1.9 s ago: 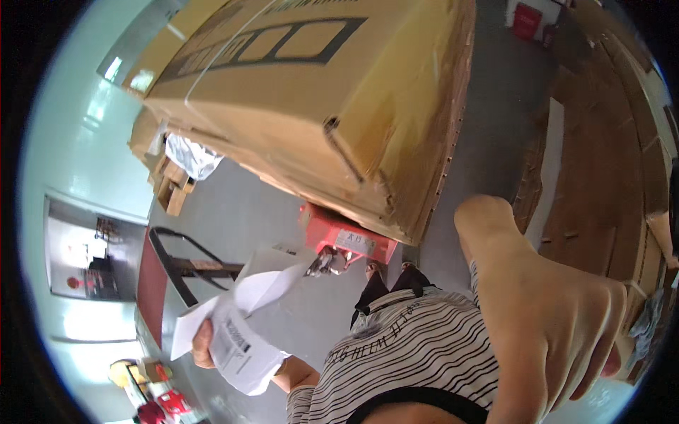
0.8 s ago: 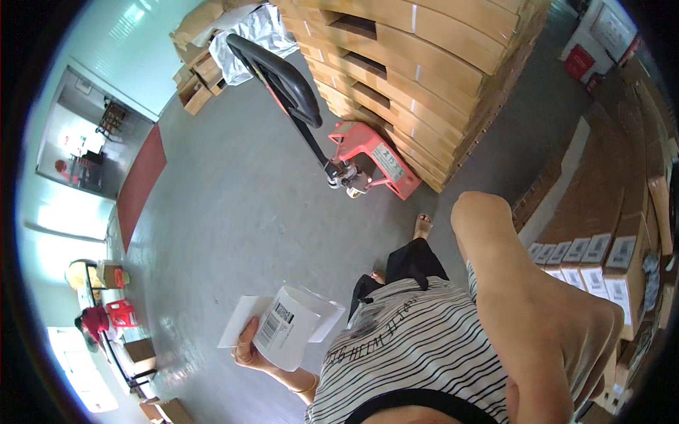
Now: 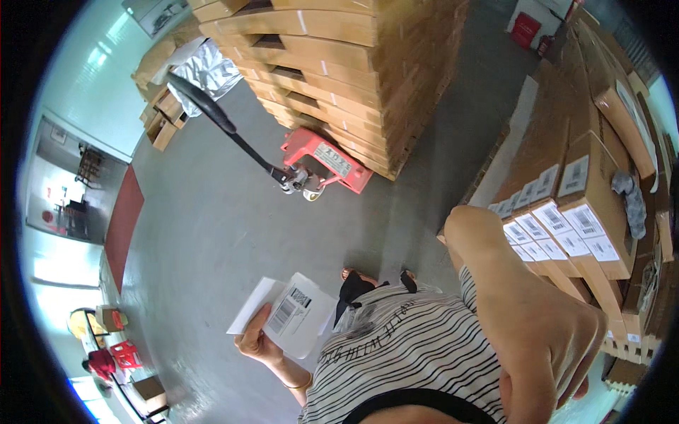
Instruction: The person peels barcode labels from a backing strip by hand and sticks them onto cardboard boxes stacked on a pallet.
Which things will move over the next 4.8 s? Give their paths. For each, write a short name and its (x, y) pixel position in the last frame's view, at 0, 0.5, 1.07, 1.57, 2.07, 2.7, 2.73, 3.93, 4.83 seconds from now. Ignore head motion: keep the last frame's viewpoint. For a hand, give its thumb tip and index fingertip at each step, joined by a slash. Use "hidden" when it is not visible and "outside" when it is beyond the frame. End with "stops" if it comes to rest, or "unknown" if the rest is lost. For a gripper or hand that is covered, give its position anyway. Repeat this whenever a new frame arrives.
white backing strip of barcode labels: (286, 313) (359, 324) (364, 325) (349, 324) (341, 332) (339, 295) (339, 293) (227, 292) (141, 219)
left hand: (268, 316)/(261, 307) (339, 322)/(338, 314) (341, 330)/(341, 320) (323, 335)/(326, 321) (321, 344)/(317, 331) (336, 304)/(330, 290) (338, 301)/(329, 287) (231, 302)/(224, 293) (143, 229)/(142, 226)
right hand: (583, 403)/(519, 381) (629, 372)/(583, 374) (592, 298)/(545, 281) (438, 218)/(437, 222) (416, 228)/(415, 232) (369, 278)/(361, 253) (370, 282)/(359, 256) (225, 280)/(227, 272) (136, 208)/(135, 204)

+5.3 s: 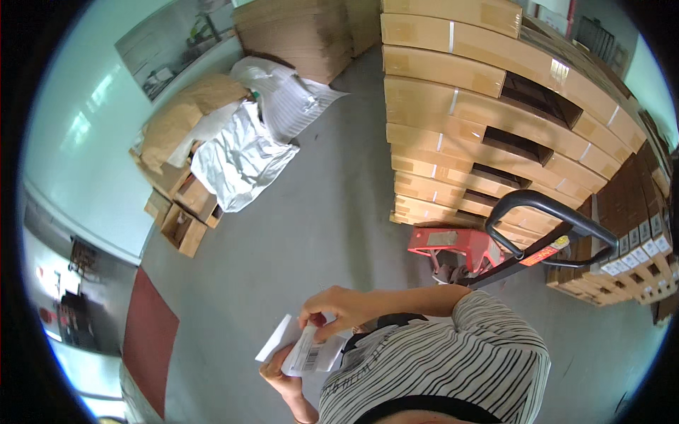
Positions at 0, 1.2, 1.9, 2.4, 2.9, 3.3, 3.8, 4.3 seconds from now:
white backing strip of barcode labels: (302, 348) (313, 117) (342, 85) (348, 72) (369, 67) (359, 57) stops
white barcode label: hidden hidden hidden (345, 74) (355, 69) (364, 64) (396, 39) (398, 37)
left hand: (297, 352)/(290, 345) (309, 114)/(311, 109) (337, 83)/(341, 78) (349, 78)/(354, 73) (369, 64)/(373, 61) (365, 55)/(366, 53) (369, 58)/(368, 58) (372, 57)/(371, 59)
right hand: (320, 340)/(307, 326) (369, 69)/(395, 47) (388, 74)/(404, 54) (351, 74)/(360, 68) (336, 50)/(340, 52) (361, 62)/(362, 59) (388, 40)/(389, 35) (390, 37)/(391, 31)

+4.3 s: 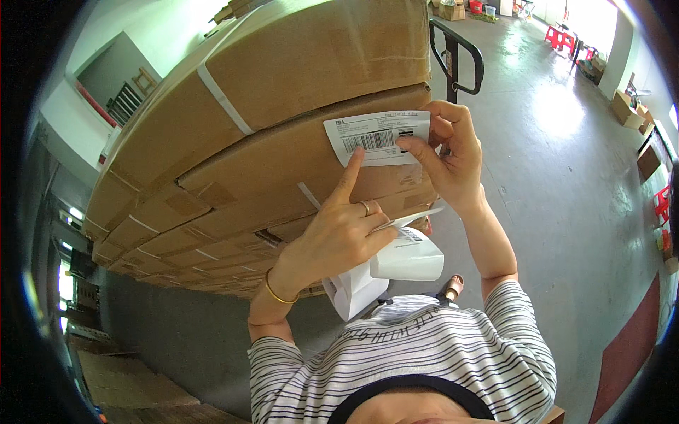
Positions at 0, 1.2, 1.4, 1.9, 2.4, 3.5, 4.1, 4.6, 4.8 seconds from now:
white backing strip of barcode labels: (395, 257) (392, 242) (397, 249) (393, 251) (392, 243) (392, 241) (381, 233) (396, 249) (397, 251)
white barcode label: (379, 139) (375, 134) (381, 136) (387, 133) (377, 136) (373, 141) (372, 151) (486, 124) (407, 84)
left hand: (386, 230)/(390, 231) (384, 220)/(390, 220) (386, 221)/(390, 220) (390, 217)/(389, 219) (388, 219)/(395, 219) (381, 219)/(394, 217) (369, 214)/(379, 209) (379, 221)/(385, 221) (385, 223)/(393, 224)
right hand: (402, 139)/(425, 108) (393, 138)/(421, 108) (401, 140)/(429, 110) (417, 136)/(439, 109) (422, 125)/(427, 113) (414, 127)/(422, 120) (418, 148)/(426, 146) (527, 116)/(547, 108) (456, 71)/(480, 52)

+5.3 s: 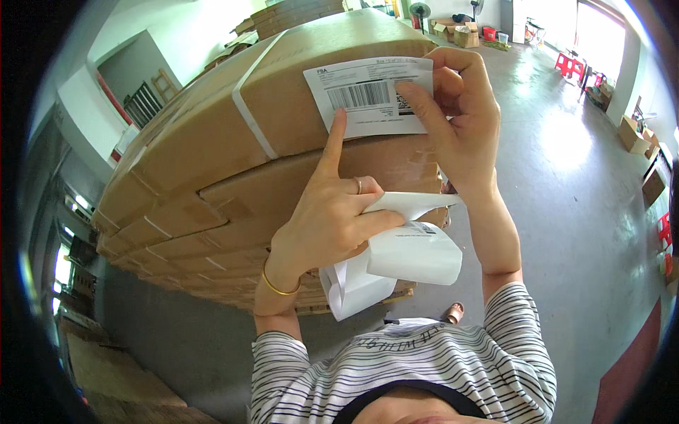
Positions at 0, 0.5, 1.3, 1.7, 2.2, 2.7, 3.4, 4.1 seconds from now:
white backing strip of barcode labels: (398, 248) (393, 243) (400, 239) (394, 301) (403, 274) (456, 264) (488, 239) (503, 213)
white barcode label: hidden hidden hidden hidden hidden (463, 266) (497, 238) (408, 77)
left hand: (387, 216)/(399, 219) (368, 213)/(395, 211) (382, 209)/(404, 207) (389, 285)/(402, 280) (394, 276)/(394, 262) (444, 260)/(441, 250) (474, 257)/(472, 237) (478, 209)/(480, 202)
right hand: (406, 91)/(425, 63) (399, 93)/(423, 62) (443, 80)/(502, 24) (410, 154)/(413, 67) (437, 288)/(429, 243) (547, 239)/(515, 206) (493, 200)/(482, 195) (413, 58)/(400, 38)

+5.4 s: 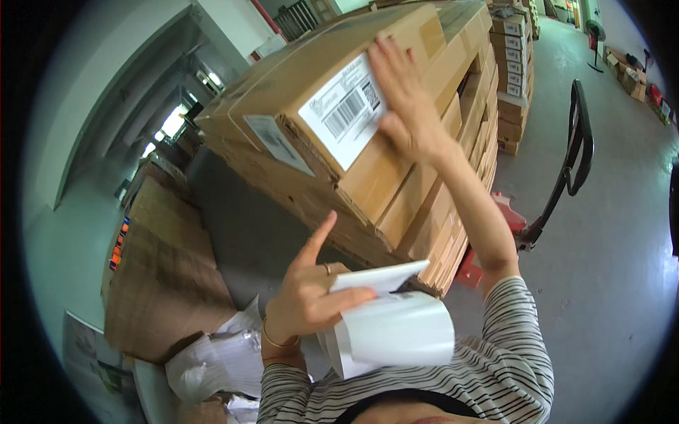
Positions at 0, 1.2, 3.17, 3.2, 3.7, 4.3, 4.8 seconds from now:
white backing strip of barcode labels: (389, 321) (336, 310) (317, 277) (315, 274) (312, 292) (334, 261) (348, 259)
white barcode label: hidden hidden (292, 296) (290, 294) (308, 215) (309, 200) (314, 192)
left hand: (367, 296)/(371, 293) (305, 313)/(308, 287) (324, 283)/(322, 276) (323, 280)/(321, 273) (319, 281)/(319, 282) (342, 244)/(342, 248) (360, 237)/(358, 241)
right hand: (361, 143)/(354, 69) (312, 269)/(321, 268) (325, 299)/(326, 292) (321, 299)/(320, 293) (357, 212)/(376, 198) (357, 197)/(374, 186) (354, 190)/(355, 153)

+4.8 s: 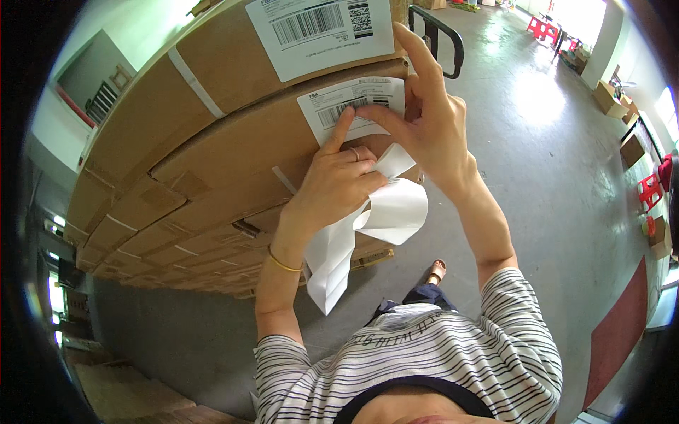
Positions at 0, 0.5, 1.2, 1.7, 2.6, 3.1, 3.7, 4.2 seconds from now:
white backing strip of barcode labels: (378, 210) (445, 209) (411, 280) (395, 267) (429, 233) (491, 167) (466, 155) (472, 168)
white barcode label: hidden hidden hidden hidden (506, 155) (389, 78) (392, 71) (390, 70)
left hand: (372, 179)/(375, 183) (437, 183)/(436, 185) (402, 280)/(401, 277) (383, 266)/(382, 257) (412, 243)/(412, 224) (465, 161)/(467, 159) (435, 141)/(440, 139) (464, 174)/(464, 163)
right hand: (369, 105)/(400, 37) (427, 130)/(430, 93) (348, 166)/(331, 157) (448, 265)/(447, 236) (500, 123)/(494, 123) (377, 66)/(369, 43) (367, 86)/(360, 46) (423, 58)/(380, 51)

